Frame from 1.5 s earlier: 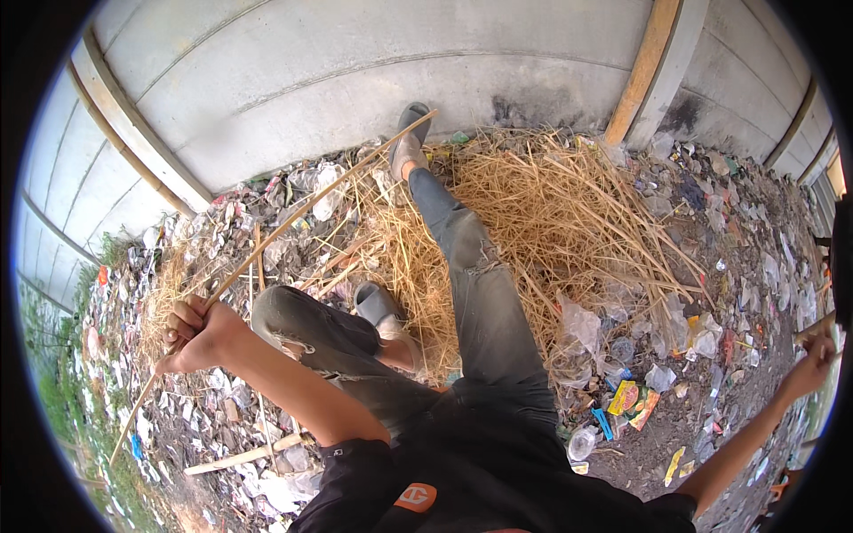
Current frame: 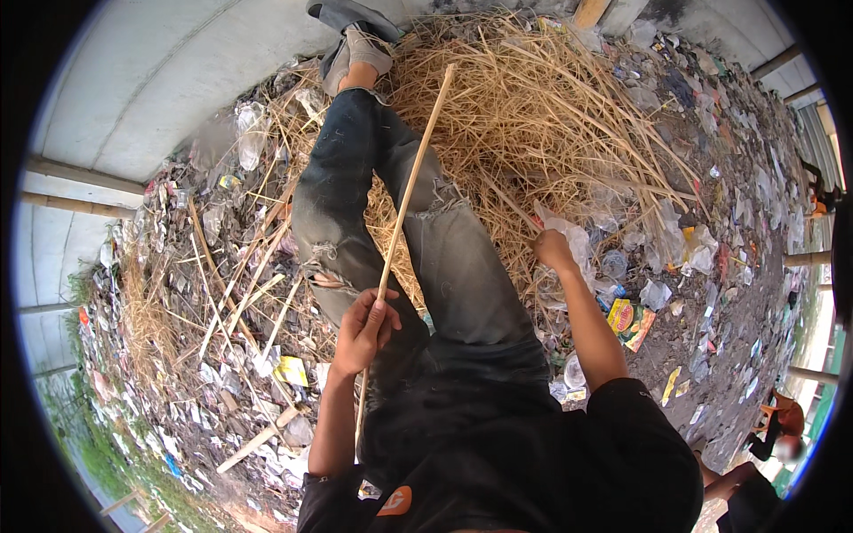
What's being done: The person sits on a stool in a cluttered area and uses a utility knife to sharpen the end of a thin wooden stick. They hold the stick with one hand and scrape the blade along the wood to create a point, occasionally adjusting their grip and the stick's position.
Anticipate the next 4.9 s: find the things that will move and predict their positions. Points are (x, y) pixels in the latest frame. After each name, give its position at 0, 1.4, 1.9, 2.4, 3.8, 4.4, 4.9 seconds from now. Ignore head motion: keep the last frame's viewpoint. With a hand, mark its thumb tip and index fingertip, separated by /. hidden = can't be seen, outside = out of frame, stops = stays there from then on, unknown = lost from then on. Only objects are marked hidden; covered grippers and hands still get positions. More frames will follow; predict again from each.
thin wooden stick: (395, 240) (411, 224) (363, 233) (375, 237) (389, 241) (480, 226) (405, 225)
blue utility knife: hidden (593, 274) (468, 199) (487, 224) (576, 94) (558, 128) (424, 278)
left hand: (383, 301)/(396, 296) (402, 261)/(415, 254) (355, 278)/(370, 263) (364, 272)/(383, 273) (373, 320)/(392, 321) (458, 280)/(478, 278) (398, 293)/(402, 270)
right hand: (531, 241)/(539, 246) (597, 269)/(594, 266) (485, 191)/(490, 178) (483, 231)/(466, 226) (570, 94)/(568, 128) (519, 141)/(508, 163) (415, 297)/(450, 291)

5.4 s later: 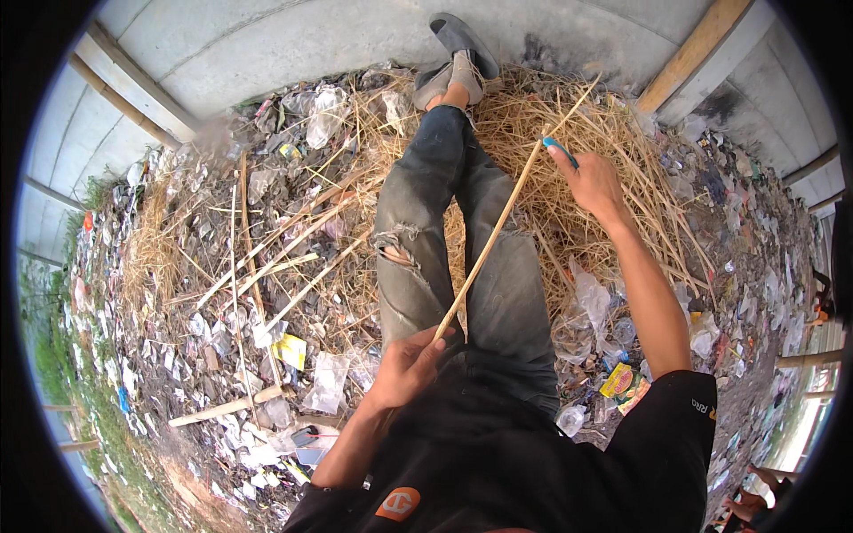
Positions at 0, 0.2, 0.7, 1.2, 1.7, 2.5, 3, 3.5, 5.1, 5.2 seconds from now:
thin wooden stick: (469, 282) (456, 265) (443, 285) (448, 270) (436, 237) (429, 278) (423, 287) (426, 303) (407, 308) (399, 307)
blue utility knife: (561, 152) (563, 124) (580, 108) (571, 113) (501, 191) (559, 161) (523, 200) (488, 259) (598, 139) (588, 142)
left hand: (441, 335)/(451, 324) (430, 323)/(443, 314) (400, 353)/(412, 343) (404, 337)/(418, 329) (432, 256)/(440, 245) (422, 303)/(433, 305) (413, 311)/(429, 319) (415, 309)/(434, 323) (395, 333)/(391, 319) (390, 335)/(386, 321)
right hand: (552, 146)/(580, 180) (552, 126)/(577, 152) (569, 126)/(590, 160) (549, 115)/(545, 134) (498, 200)/(511, 220) (554, 164)/(573, 199) (517, 206)/(533, 231) (489, 262)/(514, 276) (565, 143)/(575, 186) (574, 139)/(584, 182)

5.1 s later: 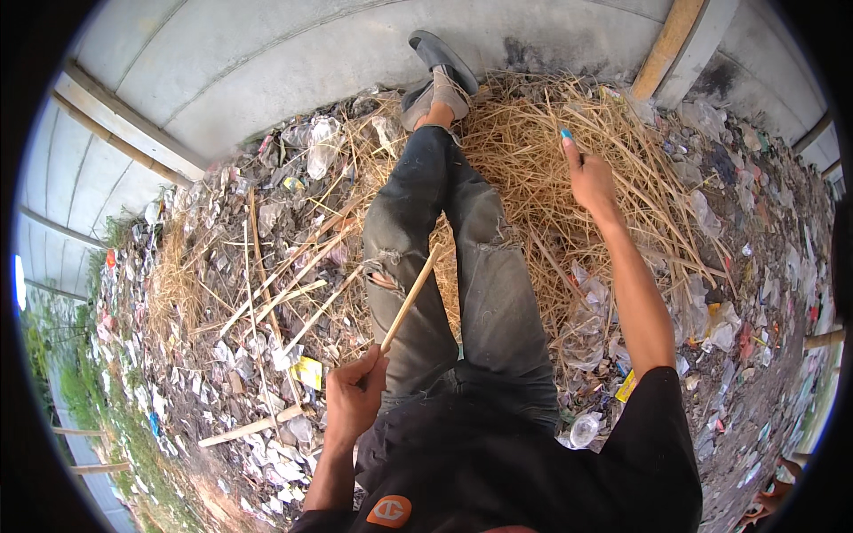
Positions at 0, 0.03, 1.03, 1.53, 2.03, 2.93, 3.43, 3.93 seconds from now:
thin wooden stick: (392, 333) (384, 333) (373, 306) (385, 321) (363, 316) (386, 330) (411, 328) (420, 321)
blue utility knife: (570, 141) (560, 146) (435, 259) (467, 168) (527, 155) (515, 160) (462, 217) (462, 271)
left hand: (381, 357)/(378, 344) (376, 359)/(374, 347) (368, 333)/(367, 321) (378, 349)/(376, 338) (360, 343)/(358, 328) (382, 351)/(382, 335) (408, 352)/(405, 327) (416, 329)/(425, 300)
right hand: (536, 152)/(555, 194) (543, 147)/(563, 188) (428, 269)/(466, 275) (470, 176)/(495, 211) (494, 172)/(505, 162) (476, 172)/(484, 180) (442, 237)/(447, 239) (450, 284)/(471, 286)

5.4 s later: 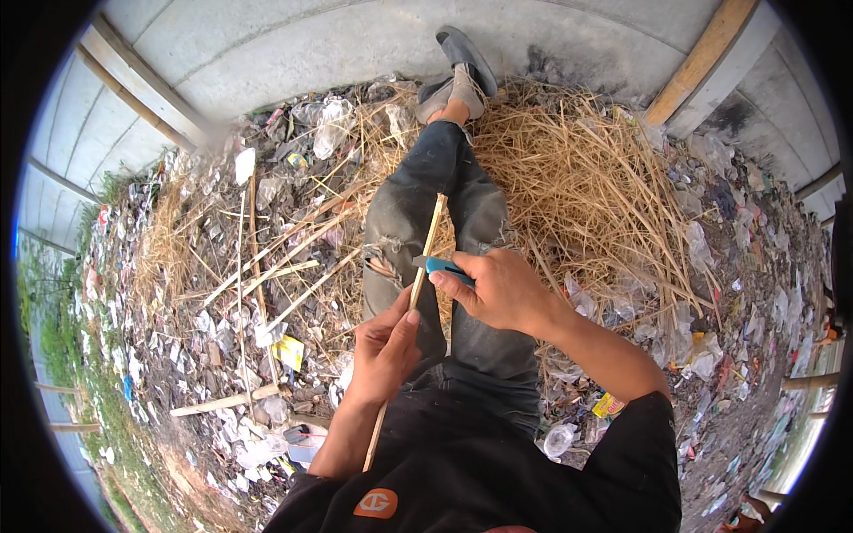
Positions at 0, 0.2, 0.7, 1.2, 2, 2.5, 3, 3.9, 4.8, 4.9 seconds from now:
thin wooden stick: (412, 306) (414, 316) (391, 329) (419, 315) (418, 328) (383, 329) (399, 322) (350, 332) (404, 333) (410, 333)
blue utility knife: (448, 270) (448, 283) (576, 144) (460, 272) (481, 238) (551, 158) (448, 253) (379, 232) (459, 227) (473, 206)
left hand: (413, 314)/(418, 285) (415, 326)/(419, 299) (388, 339)/(402, 316) (422, 325)/(428, 295) (408, 330)/(428, 309) (365, 345)/(391, 316) (386, 331)/(399, 298) (340, 328)/(360, 294) (389, 343)/(414, 310) (397, 344)/(419, 311)
right hand: (437, 279)/(466, 279) (438, 293)/(470, 291) (571, 144)/(580, 179) (450, 282)/(480, 283) (467, 245)/(496, 250) (545, 154)/(554, 188) (435, 263)/(468, 266) (372, 237)/(396, 244) (439, 237)/(438, 226) (444, 219)/(450, 220)

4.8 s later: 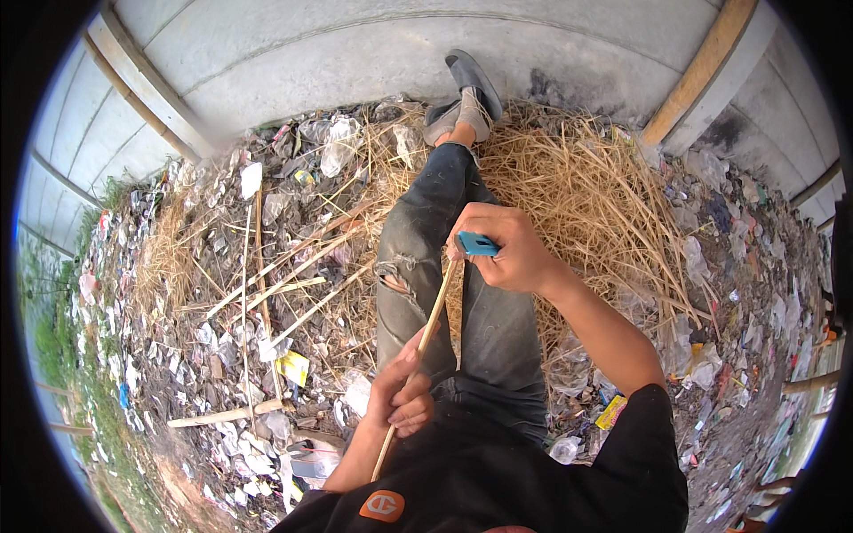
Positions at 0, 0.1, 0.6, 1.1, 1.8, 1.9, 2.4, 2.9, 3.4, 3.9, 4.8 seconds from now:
thin wooden stick: (422, 346) (427, 346) (427, 347) (424, 327) (429, 349) (430, 349) (430, 354) (432, 355) (438, 354) (457, 325) (455, 329)
blue utility knife: (477, 245) (491, 226) (503, 230) (494, 242) (473, 293) (475, 293) (482, 295) (486, 294) (522, 316) (507, 330) (508, 327)
left hand: (409, 356)/(431, 324) (416, 356)/(436, 325) (412, 348)/(443, 322) (435, 298)/(448, 283) (452, 288)/(459, 295) (454, 288)/(461, 290) (458, 288)/(471, 273) (470, 292)/(477, 286) (489, 299)/(483, 307) (485, 307)/(476, 318) (486, 311)/(477, 327)
right hand: (458, 255)/(457, 244) (465, 237)/(469, 238) (469, 251)/(476, 237) (475, 246)/(480, 240) (468, 303)/(485, 298) (470, 302)/(489, 299) (479, 308)/(494, 299) (480, 307)/(488, 303) (499, 321)/(510, 332) (482, 340)/(482, 334) (494, 340)/(488, 333)

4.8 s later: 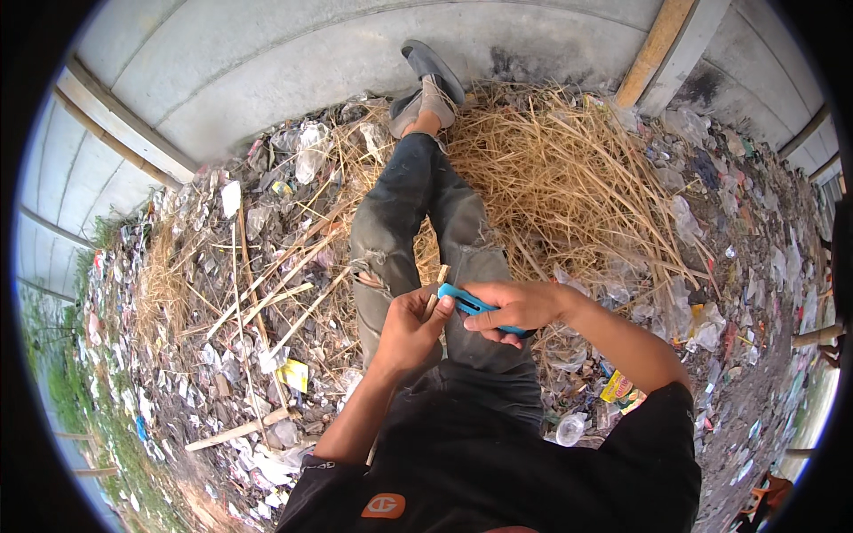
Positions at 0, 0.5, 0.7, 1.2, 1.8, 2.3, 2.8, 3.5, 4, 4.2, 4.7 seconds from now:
thin wooden stick: (426, 317) (397, 372) (398, 374) (405, 365) (403, 370) (391, 365) (392, 384) (396, 381) (395, 385) (393, 382) (403, 386)
blue utility knife: (480, 309) (475, 310) (479, 313) (481, 317) (460, 315) (461, 317) (459, 317) (462, 328) (448, 332) (465, 291) (474, 330)
left hand: (454, 295)/(450, 313) (447, 292)/(450, 305) (447, 301)/(453, 306) (456, 304)/(448, 315) (456, 309)/(449, 316) (441, 300)/(437, 310) (434, 299)/(433, 319) (442, 315)/(440, 328) (439, 313)/(434, 330) (409, 299)/(409, 333) (434, 323)/(442, 335)
right hand: (466, 324)/(462, 318) (456, 299)/(477, 321) (463, 303)/(484, 323) (469, 316)/(486, 325) (456, 333)/(476, 342) (456, 332)/(479, 336) (447, 325)/(468, 328) (450, 337)/(470, 338) (439, 341)/(462, 347) (453, 295)/(470, 306) (467, 341)/(488, 342)

